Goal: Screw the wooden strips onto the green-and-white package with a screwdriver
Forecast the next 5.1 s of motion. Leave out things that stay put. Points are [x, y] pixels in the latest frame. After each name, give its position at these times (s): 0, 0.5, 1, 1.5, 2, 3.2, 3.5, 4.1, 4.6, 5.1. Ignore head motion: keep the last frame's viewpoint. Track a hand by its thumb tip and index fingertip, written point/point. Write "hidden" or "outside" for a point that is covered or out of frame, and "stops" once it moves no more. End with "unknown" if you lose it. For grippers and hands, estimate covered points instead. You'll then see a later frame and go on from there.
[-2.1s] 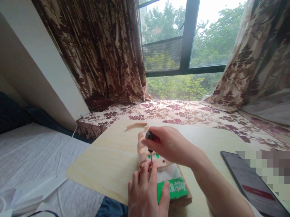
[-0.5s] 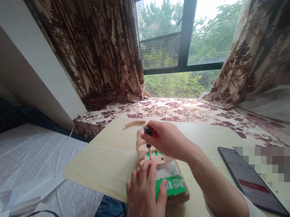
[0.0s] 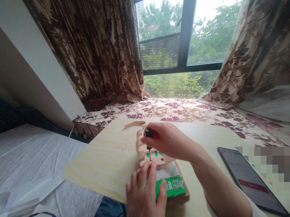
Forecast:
right hand: [144, 140]/[152, 141] [145, 143]/[149, 145] [144, 143]/[149, 147] [143, 142]/[151, 145] [142, 138]/[150, 140] [144, 137]/[152, 138] [146, 142]/[150, 142] [146, 140]/[145, 138] [143, 145]/[146, 146] [142, 146]/[145, 147]

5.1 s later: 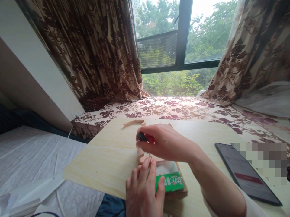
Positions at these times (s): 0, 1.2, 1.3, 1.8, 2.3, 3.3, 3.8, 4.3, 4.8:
right hand: [141, 143]/[143, 145] [142, 136]/[149, 138] [142, 140]/[148, 141] [140, 141]/[147, 142] [141, 137]/[150, 139] [143, 135]/[149, 137] [143, 141]/[147, 140] [143, 140]/[148, 140] [145, 133]/[152, 136]

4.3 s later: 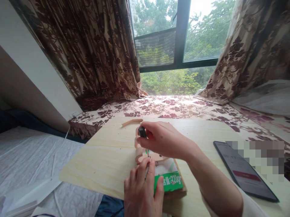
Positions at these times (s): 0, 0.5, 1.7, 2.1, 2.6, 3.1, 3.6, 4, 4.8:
red-and-black screwdriver: [144, 138] [147, 138] [147, 141] [143, 153] [156, 164] [158, 161] [158, 161] [158, 161] [169, 144]
green-and-white package with wooden strips: [159, 166] [159, 166] [159, 164] [158, 167] [156, 167] [155, 166] [154, 165] [153, 164] [155, 162]
left hand: [155, 178]/[154, 160] [155, 178]/[153, 160] [156, 177]/[153, 160] [156, 176]/[152, 159] [157, 180]/[154, 163] [146, 162]/[135, 150] [145, 161]/[138, 149] [143, 160]/[138, 149] [147, 166]/[133, 148]
right hand: [141, 140]/[146, 140] [143, 132]/[150, 136] [146, 148]/[144, 145] [147, 148]/[150, 153] [166, 169]/[157, 168] [158, 162]/[158, 156] [159, 164]/[159, 156] [159, 164]/[159, 156] [173, 147]/[170, 147]

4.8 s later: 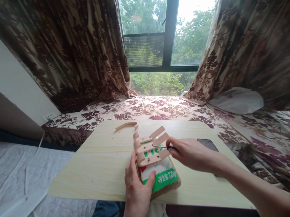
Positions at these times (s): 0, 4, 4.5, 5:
green-and-white package with wooden strips: [155, 163] [158, 170] [157, 166] [157, 165]
left hand: [148, 168]/[134, 153] [158, 178]/[153, 161] stops

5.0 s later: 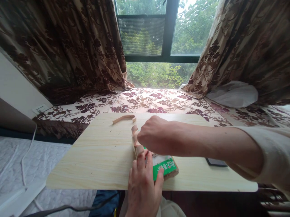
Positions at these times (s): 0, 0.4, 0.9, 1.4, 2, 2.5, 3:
red-and-black screwdriver: hidden hidden [159, 139] [158, 141] [156, 144] [157, 139] [161, 133]
right hand: [148, 143]/[150, 146] [146, 142]/[150, 145] [164, 135]/[168, 139] [160, 141]/[166, 147] [158, 140]/[163, 145] [162, 137]/[162, 141] [161, 135]/[162, 138]

